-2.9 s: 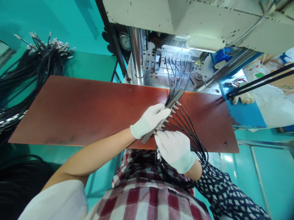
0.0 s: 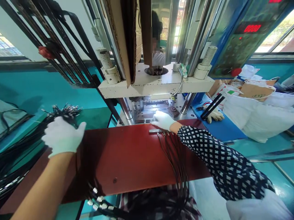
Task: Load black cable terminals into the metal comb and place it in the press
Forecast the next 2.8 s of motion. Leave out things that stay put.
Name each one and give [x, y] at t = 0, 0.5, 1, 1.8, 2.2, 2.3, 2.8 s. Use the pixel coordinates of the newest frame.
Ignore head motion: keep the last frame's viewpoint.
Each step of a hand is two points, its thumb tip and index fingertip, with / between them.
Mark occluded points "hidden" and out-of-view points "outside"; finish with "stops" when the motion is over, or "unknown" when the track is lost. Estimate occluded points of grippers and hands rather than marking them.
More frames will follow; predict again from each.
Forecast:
metal comb bar: [160, 131] [171, 129] [172, 131] [165, 132] stops
bundle of black cables: [178, 168] [178, 168] [178, 168] [172, 180] [170, 179] [169, 179] [165, 182]
bundle of black cables: [83, 168] [87, 152] stops
left hand: [98, 122]/[87, 119] [152, 132]/[153, 129] [156, 135]/[155, 132] [154, 138]/[154, 136] stops
right hand: [152, 122]/[155, 121] [196, 125]/[194, 119] [234, 165]/[238, 162] [171, 149]/[172, 149] [169, 148]/[167, 149] [167, 144]/[166, 144] [162, 142]/[164, 142]

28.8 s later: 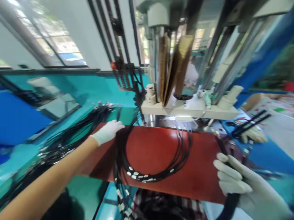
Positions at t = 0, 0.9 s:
bundle of black cables: [229, 205] [197, 192]
left hand: [115, 129]/[124, 129] [179, 121]/[184, 131]
right hand: [227, 157]/[222, 161] [182, 141]/[180, 142]

